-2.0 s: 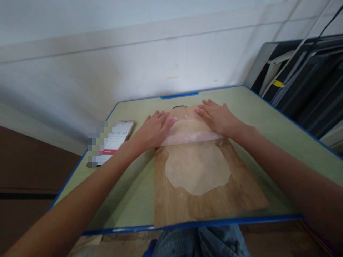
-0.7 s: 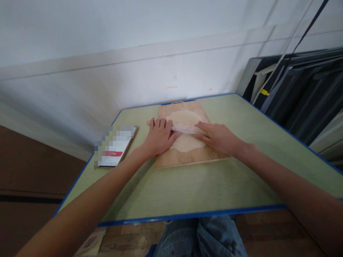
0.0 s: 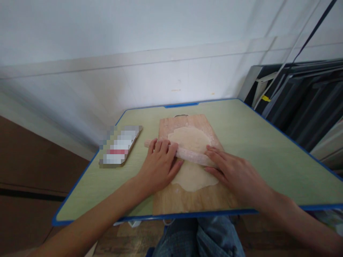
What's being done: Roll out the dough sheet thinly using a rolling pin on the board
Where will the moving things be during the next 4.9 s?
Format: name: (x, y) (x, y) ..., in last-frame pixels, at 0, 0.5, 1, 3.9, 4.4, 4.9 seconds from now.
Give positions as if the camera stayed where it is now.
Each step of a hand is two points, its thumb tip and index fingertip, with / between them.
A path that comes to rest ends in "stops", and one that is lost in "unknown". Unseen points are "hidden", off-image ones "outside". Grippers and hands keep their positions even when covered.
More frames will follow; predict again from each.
wooden rolling pin: (188, 155) (198, 155) (186, 133) (182, 135) (186, 140) (186, 155)
left hand: (180, 160)/(177, 150) (186, 175)/(183, 153) (178, 125)/(174, 128) (170, 122)/(173, 119) (172, 134)/(174, 130) (178, 168)/(172, 144)
right hand: (208, 165)/(205, 155) (209, 163)/(206, 142) (181, 115)/(180, 115) (187, 115)/(185, 115) (191, 134)/(189, 128) (203, 170)/(193, 149)

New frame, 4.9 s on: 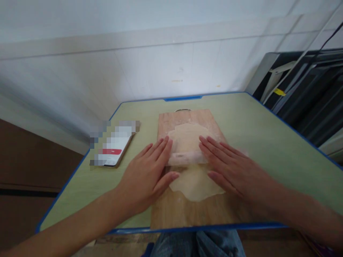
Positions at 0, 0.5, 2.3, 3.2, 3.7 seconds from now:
wooden rolling pin: (189, 158) (190, 144) (193, 141) (191, 145) (190, 140)
left hand: (181, 174)/(173, 144) (174, 134)/(176, 129) (178, 116)/(179, 122) (177, 124)/(178, 130) (166, 118)/(169, 128)
right hand: (209, 177)/(197, 150) (202, 138)/(196, 127) (205, 122)/(202, 117) (205, 127)/(199, 124) (203, 118)/(197, 119)

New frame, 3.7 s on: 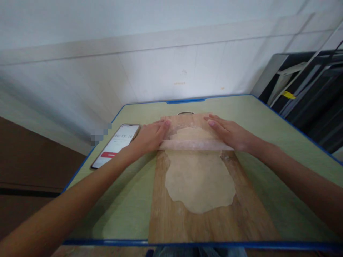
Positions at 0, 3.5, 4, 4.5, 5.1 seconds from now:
wooden rolling pin: (193, 145) (177, 151) (176, 149) (184, 151) (177, 151)
right hand: (206, 122)/(199, 122) (187, 197)/(176, 153) (176, 202)/(170, 158) (187, 189)/(176, 156) (180, 192)/(168, 158)

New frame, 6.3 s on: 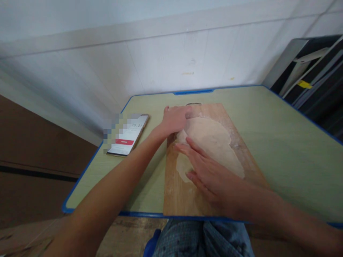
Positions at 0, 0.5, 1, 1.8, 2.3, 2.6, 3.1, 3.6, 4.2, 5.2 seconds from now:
wooden rolling pin: (183, 139) (186, 141) (180, 140) (211, 145) (197, 135) (212, 141) (211, 142) (229, 144) (231, 149) (227, 153)
left hand: (182, 115)/(191, 111) (184, 116)/(192, 115) (179, 116)/(186, 114) (199, 142)/(197, 128) (196, 122)/(196, 128) (215, 158)/(205, 136) (218, 177)/(207, 144) (248, 200)/(234, 157) (279, 204)/(252, 166) (292, 214)/(265, 177)
right hand: (190, 174)/(176, 150) (188, 173)/(174, 153) (192, 180)/(171, 158) (237, 151)/(221, 137) (201, 105)/(201, 99) (222, 119)/(215, 112) (195, 114)/(192, 105) (220, 118)/(210, 111) (211, 119)/(205, 107) (195, 122)/(192, 110)

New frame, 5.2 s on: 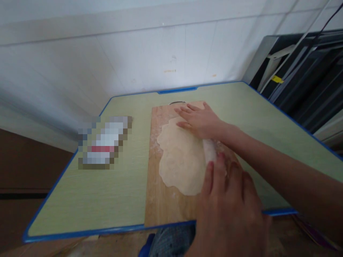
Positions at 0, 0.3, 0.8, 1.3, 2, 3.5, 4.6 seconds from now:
wooden rolling pin: (210, 153) (217, 156) (226, 161) (226, 159) (230, 162) (229, 162) (222, 166)
left hand: (270, 208)/(246, 173) (282, 211)/(258, 191) (301, 216)/(275, 189) (304, 216)/(279, 188) (304, 207)/(285, 194) (307, 204)/(295, 186) (292, 207)/(288, 190)
right hand: (179, 123)/(175, 110) (187, 120)/(182, 109) (197, 119)/(190, 110) (192, 120)/(187, 110) (193, 120)/(189, 107) (183, 123)/(182, 110) (172, 134)/(173, 118)

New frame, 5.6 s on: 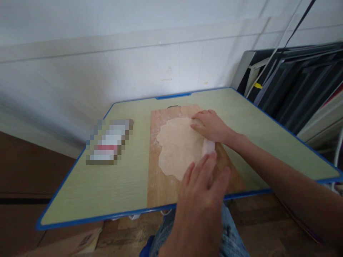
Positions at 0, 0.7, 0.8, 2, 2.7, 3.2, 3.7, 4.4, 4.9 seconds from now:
wooden rolling pin: (208, 149) (184, 151) (185, 150) (193, 160) (191, 156) (192, 161) (194, 168) (189, 160) (189, 164)
left hand: (212, 182)/(225, 169) (160, 162)/(165, 152) (162, 155)/(162, 147) (171, 171)/(167, 154) (175, 167)/(166, 146) (175, 178)/(165, 149) (176, 203)/(164, 164) (172, 158)/(166, 152) (172, 166)/(166, 163)
right hand: (191, 125)/(189, 123) (208, 136)/(202, 136) (208, 139)/(202, 134) (226, 162)/(216, 149) (222, 160)/(213, 146) (222, 169)/(214, 150) (226, 187)/(217, 162) (217, 157)/(209, 154) (218, 164)/(212, 159)

